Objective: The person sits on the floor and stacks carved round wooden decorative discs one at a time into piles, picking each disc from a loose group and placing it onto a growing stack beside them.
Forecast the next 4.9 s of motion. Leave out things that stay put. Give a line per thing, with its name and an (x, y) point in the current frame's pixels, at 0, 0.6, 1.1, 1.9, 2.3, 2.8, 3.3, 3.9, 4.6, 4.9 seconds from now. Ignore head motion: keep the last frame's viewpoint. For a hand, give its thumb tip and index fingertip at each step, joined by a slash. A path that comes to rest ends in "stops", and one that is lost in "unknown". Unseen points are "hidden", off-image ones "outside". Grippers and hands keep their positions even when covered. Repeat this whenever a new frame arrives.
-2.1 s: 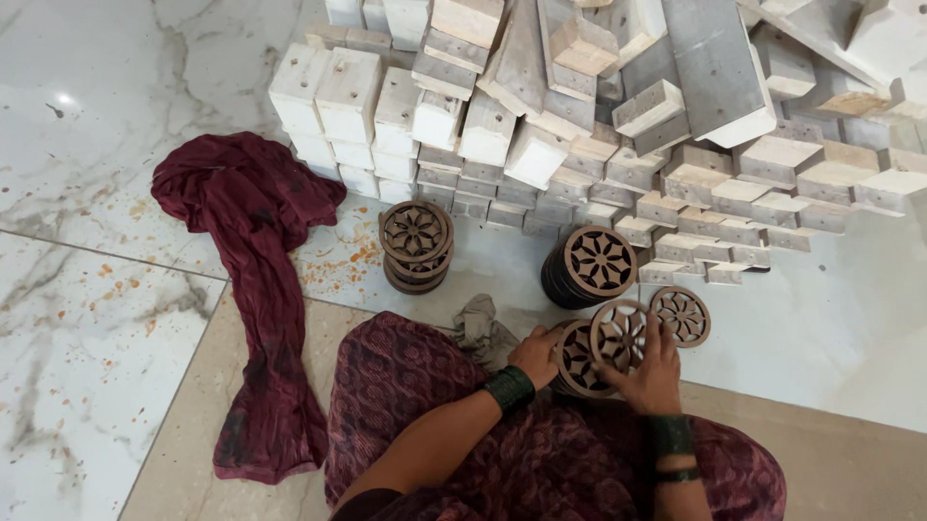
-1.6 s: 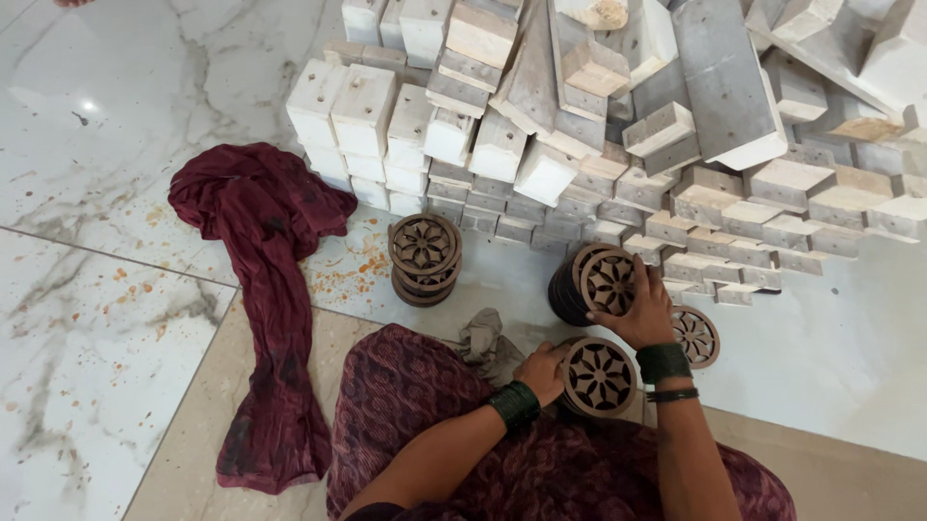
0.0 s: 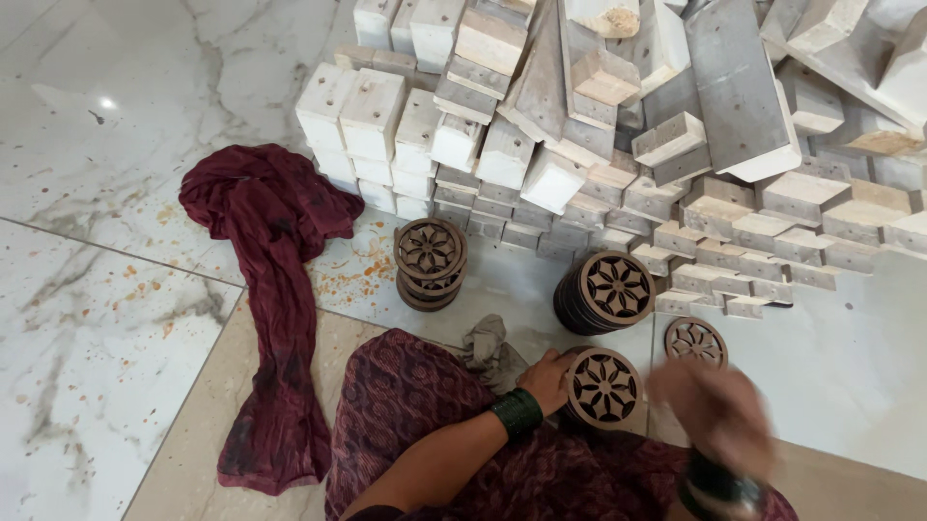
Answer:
carved round wooden disc: (603, 386) (603, 386) (603, 386) (603, 386) (603, 386) (602, 392) (600, 389) (636, 337) (614, 284) (614, 282)
right hand: (731, 436)/(720, 370) outside outside outside (811, 393)/(733, 315) (586, 410)/(644, 353) (571, 422)/(627, 363) (605, 371)/(671, 311) (584, 313)/(641, 248) (583, 310)/(642, 246)

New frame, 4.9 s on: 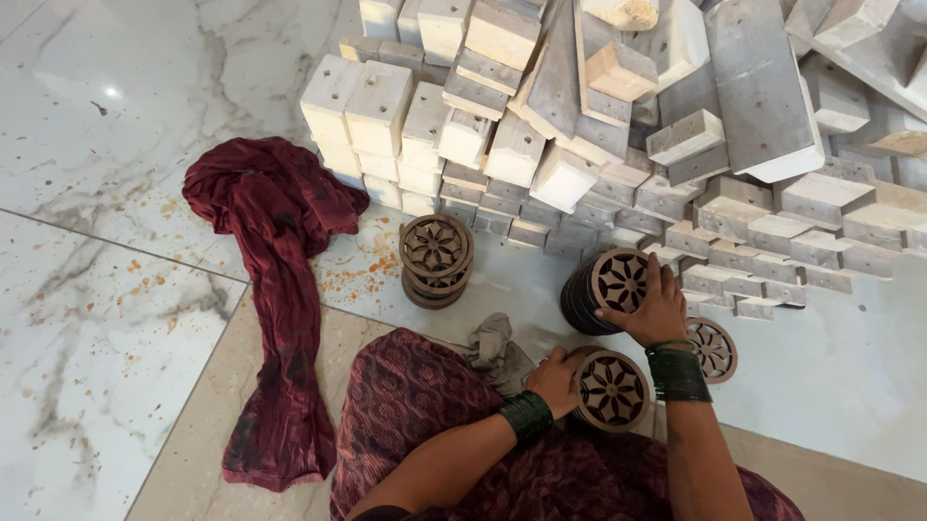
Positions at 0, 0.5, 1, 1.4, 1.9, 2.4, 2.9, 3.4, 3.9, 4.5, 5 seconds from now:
carved round wooden disc: (707, 349) (707, 349) (707, 349) (713, 351) (663, 337) (665, 337) (665, 336) (659, 344) (659, 344) (659, 344) hidden
carved round wooden disc: (611, 389) (611, 389) (611, 389) (611, 389) (611, 389) (611, 389) (611, 389) (611, 389) (608, 391) (683, 355) (654, 336)
left hand: (570, 384)/(582, 355) (573, 379)/(582, 351) (591, 394)/(577, 348) (590, 393)/(579, 348) (588, 393)/(580, 348) (589, 392)/(580, 347) (588, 392)/(578, 346) (584, 387)/(581, 350) (583, 387)/(578, 351) (585, 381)/(576, 348) (586, 378)/(578, 346)
right hand: (594, 312)/(656, 247) (601, 304)/(658, 248) (701, 358)/(724, 350) (668, 364)/(690, 347) (642, 350)/(633, 325) (647, 347)/(636, 330) (650, 343)/(642, 326) (613, 395)/(641, 350) (583, 427)/(625, 362) (654, 383)/(706, 322) (641, 359)/(686, 297)

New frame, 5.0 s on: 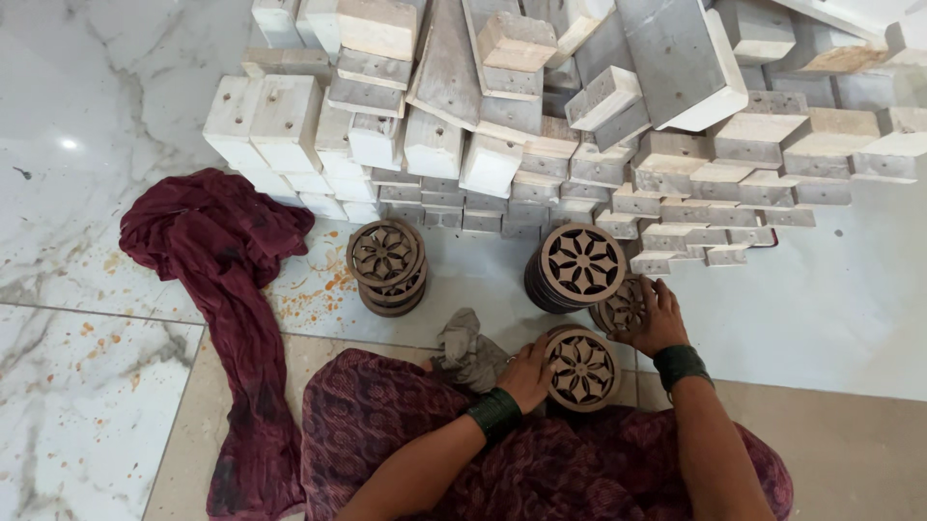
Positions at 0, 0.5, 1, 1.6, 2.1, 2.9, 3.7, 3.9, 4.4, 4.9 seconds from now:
left hand: (553, 365)/(542, 333) (554, 367)/(544, 331) (555, 368)/(544, 329) (556, 367)/(545, 328) (556, 367)/(545, 328) (555, 369)/(544, 328) (549, 375)/(541, 332) (547, 380)/(538, 336) (541, 392)/(532, 349) (526, 406)/(531, 353)
right hand: (604, 337)/(640, 265) (601, 331)/(634, 257) (601, 329)/(632, 255) (600, 329)/(630, 258) (599, 326)/(631, 259) (607, 310)/(639, 258) (622, 311)/(660, 265) (616, 326)/(648, 279) (583, 359)/(600, 324) (548, 402)/(588, 327)

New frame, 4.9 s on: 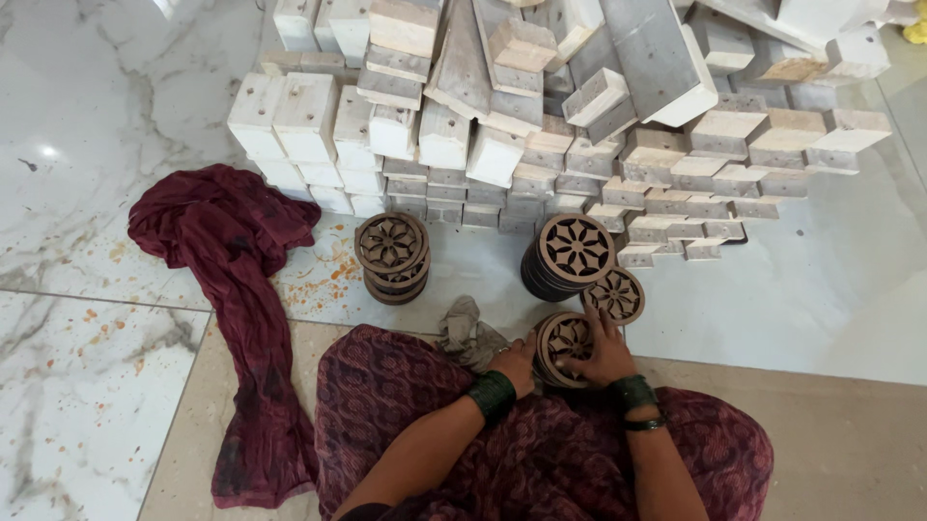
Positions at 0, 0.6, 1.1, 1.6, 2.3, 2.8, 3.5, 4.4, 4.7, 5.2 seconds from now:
carved round wooden disc: (572, 347) (571, 347) (651, 305) (618, 290) (604, 283) (613, 286) stops
left hand: (528, 375)/(532, 327) (528, 378)/(533, 326) (535, 376)/(539, 320) (539, 367)/(548, 314) (541, 359)/(553, 307) (539, 364)/(552, 310) stops
right hand: (552, 363)/(586, 296) (551, 378)/(575, 307) (621, 329)/(657, 261) (604, 301)/(639, 244) (585, 299)/(613, 234) (624, 282)/(638, 257) (622, 308)/(615, 291) (616, 314)/(618, 298) (611, 309)/(617, 300) (607, 305)/(617, 279)

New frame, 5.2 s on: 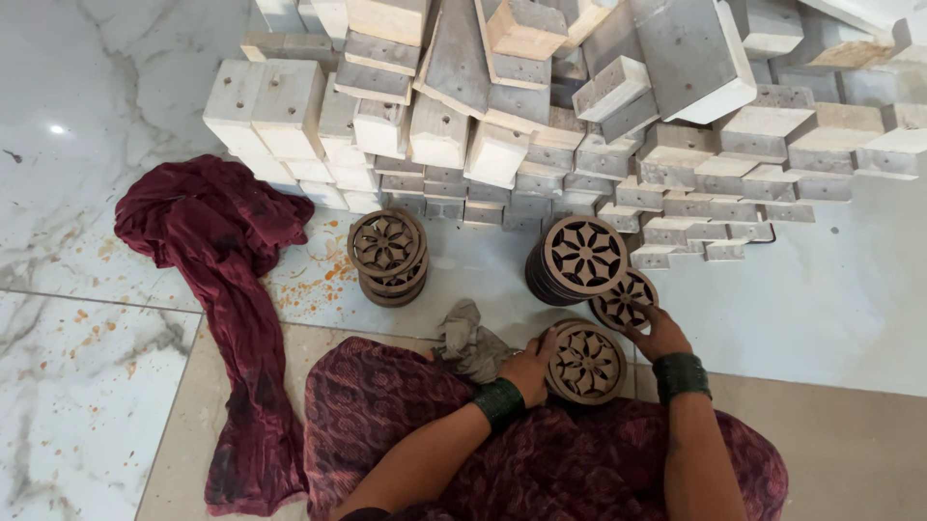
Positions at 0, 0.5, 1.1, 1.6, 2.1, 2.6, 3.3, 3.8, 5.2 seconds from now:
carved round wooden disc: (585, 362) (580, 366) (606, 349) (633, 304) (617, 297) (614, 293) (619, 297) (623, 295) (619, 307)
right hand: (617, 323)/(629, 293) (560, 385)/(598, 315) (580, 386)/(607, 313) (599, 329)/(657, 268) (592, 319)/(635, 255) (593, 314)/(633, 245) (589, 317)/(644, 259) (595, 315)/(651, 259) (565, 351)/(624, 292)

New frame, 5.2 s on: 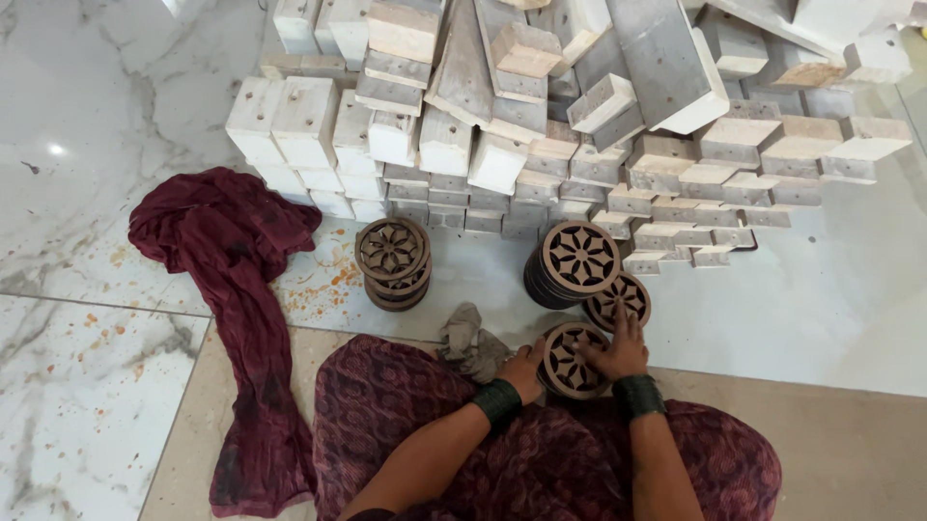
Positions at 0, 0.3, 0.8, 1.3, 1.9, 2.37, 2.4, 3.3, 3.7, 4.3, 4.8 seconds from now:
carved round wooden disc: (577, 359) (573, 358) (580, 356) (652, 316) (615, 292) (611, 292) (611, 292) (614, 289) (614, 289) stops
left hand: (536, 379)/(544, 331) (530, 383)/(542, 337) (533, 384)/(541, 335) (546, 368)/(543, 325) (554, 362)/(547, 325) (555, 364)/(547, 327) (555, 365)/(547, 327) (554, 366)/(547, 326) (555, 368)/(547, 327) (552, 366)/(546, 326) (544, 374)/(544, 332)
right hand: (566, 343)/(620, 287) (544, 381)/(582, 306) (547, 375)/(587, 304) (611, 331)/(666, 273) (589, 307)/(633, 246) (588, 309)/(619, 244) (587, 309)/(619, 245) (591, 308)/(630, 249) (591, 309)/(632, 251) (609, 306)/(631, 269) (572, 378)/(605, 316)

